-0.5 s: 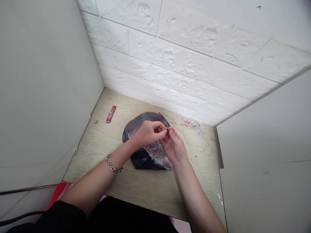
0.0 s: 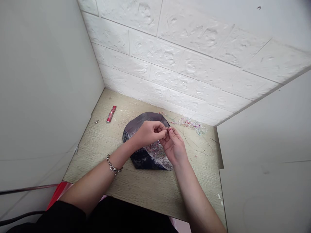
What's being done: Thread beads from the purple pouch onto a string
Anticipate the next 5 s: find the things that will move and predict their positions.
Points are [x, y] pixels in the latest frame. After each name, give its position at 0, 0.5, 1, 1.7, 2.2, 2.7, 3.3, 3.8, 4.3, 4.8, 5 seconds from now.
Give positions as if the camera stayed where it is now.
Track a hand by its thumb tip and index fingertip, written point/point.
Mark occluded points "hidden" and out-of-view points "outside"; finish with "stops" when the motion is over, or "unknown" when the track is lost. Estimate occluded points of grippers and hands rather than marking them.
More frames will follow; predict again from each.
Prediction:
left hand: [166, 132]/[164, 136] [166, 132]/[165, 135] [166, 133]/[165, 136] [166, 132]/[165, 134] [166, 132]/[165, 134] [165, 132]/[165, 134] [168, 130]/[167, 133] [168, 130]/[167, 133] [168, 131]/[166, 135] [170, 133]/[166, 139] [166, 125]/[165, 130]
right hand: [170, 131]/[171, 130] [170, 130]/[171, 130] [169, 130]/[170, 130] [169, 130]/[170, 130] [169, 130]/[169, 130] [169, 131]/[168, 130] [171, 131]/[168, 130] [171, 132]/[168, 130] [171, 132]/[169, 132] [176, 130]/[173, 129] [169, 132]/[165, 132]

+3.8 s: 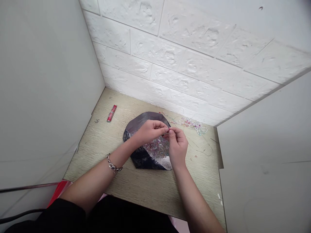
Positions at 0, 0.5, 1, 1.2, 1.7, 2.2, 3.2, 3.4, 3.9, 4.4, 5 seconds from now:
thin beading string: [169, 130] [169, 131] [171, 132] [166, 127] [161, 120] [161, 120] [166, 129] stops
left hand: [169, 129]/[168, 133] [169, 130]/[167, 134] [170, 133]/[167, 138] [166, 125]/[166, 130] [160, 118]/[161, 124] [161, 119]/[162, 124] [167, 129]/[165, 135] [168, 129]/[165, 135] [167, 129]/[166, 134] [167, 129]/[166, 136] [168, 129]/[160, 137]
right hand: [172, 131]/[169, 130] [172, 132]/[169, 132] [177, 130]/[173, 129] [169, 132]/[165, 132] [172, 139]/[167, 141] [171, 139]/[167, 141] [173, 129]/[172, 127] [172, 129]/[172, 127] [172, 130]/[172, 127] [171, 130]/[172, 127] [169, 131]/[168, 130]

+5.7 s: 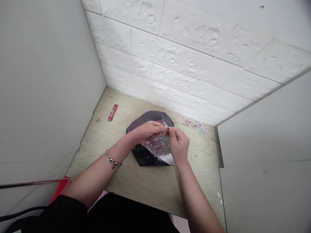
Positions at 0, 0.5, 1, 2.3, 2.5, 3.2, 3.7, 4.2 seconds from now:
thin beading string: [167, 130] [159, 118] [160, 120] [165, 127] stops
left hand: [168, 126]/[163, 133] [160, 115]/[159, 122] [162, 118]/[160, 124] [168, 126]/[164, 134] [168, 125]/[163, 133] [167, 126]/[163, 133] [166, 127]/[161, 134] [166, 128]/[163, 136]
right hand: [170, 131]/[165, 129] [161, 135]/[157, 135] [160, 136]/[156, 136] [168, 130]/[167, 128] [169, 129]/[167, 128] [169, 130]/[168, 127] [168, 132]/[167, 126] [167, 134]/[164, 122]

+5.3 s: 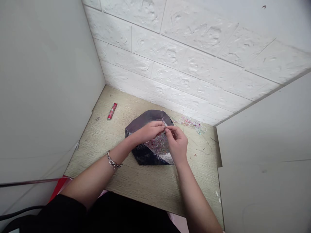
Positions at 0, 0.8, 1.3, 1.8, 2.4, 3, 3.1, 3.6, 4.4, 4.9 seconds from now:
thin beading string: [164, 128] [170, 130] [161, 120] [161, 121] [162, 122] [159, 121] [160, 122] stops
left hand: [166, 128]/[162, 132] [169, 129]/[166, 136] [162, 118]/[161, 124] [162, 119]/[161, 126] [163, 121]/[162, 127] [161, 119]/[160, 125] [161, 120]/[160, 126] stops
right hand: [167, 130]/[166, 129] [175, 129]/[171, 132] [159, 139]/[157, 135] [151, 144]/[151, 133] [153, 145]/[156, 134] [164, 144]/[158, 144] [168, 143]/[161, 141] [167, 142]/[162, 134] [159, 149]/[156, 149] [156, 150]/[153, 150]

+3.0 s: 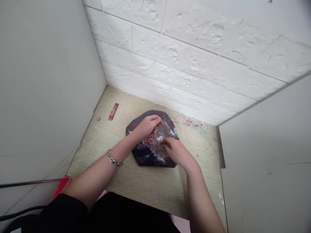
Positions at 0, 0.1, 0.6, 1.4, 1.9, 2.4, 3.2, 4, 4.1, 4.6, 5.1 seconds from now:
thin beading string: [161, 122] [162, 122] [162, 123] [162, 121] [164, 122] [163, 123] [165, 125] [168, 128] stops
left hand: [162, 119]/[162, 125] [163, 120]/[162, 126] [164, 122]/[163, 128] [163, 119]/[163, 126] [164, 120]/[163, 128] [164, 121]/[163, 128] [166, 123]/[164, 129] [169, 129]/[165, 136] stops
right hand: [165, 145]/[160, 145] [169, 143]/[163, 141] [169, 142]/[164, 135] [160, 150]/[157, 150] [158, 151]/[154, 151] [166, 143]/[161, 143] [162, 142]/[160, 144] [172, 129]/[172, 126] [172, 129]/[172, 126] [170, 130]/[171, 127] [169, 132]/[168, 133]

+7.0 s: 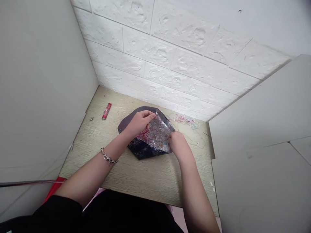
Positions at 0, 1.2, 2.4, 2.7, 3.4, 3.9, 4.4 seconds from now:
thin beading string: [155, 116] [152, 114] [158, 125] stops
left hand: [156, 115]/[156, 119] [153, 112]/[153, 116] [158, 125]/[158, 130] [158, 125]/[159, 130] [158, 125]/[158, 130] [160, 126]/[160, 131] [162, 126]/[162, 130]
right hand: [174, 140]/[168, 142] [165, 132]/[164, 134] [163, 125]/[161, 123] [162, 125]/[161, 123] [162, 125]/[160, 123] [160, 126]/[159, 124] [164, 126]/[161, 125]

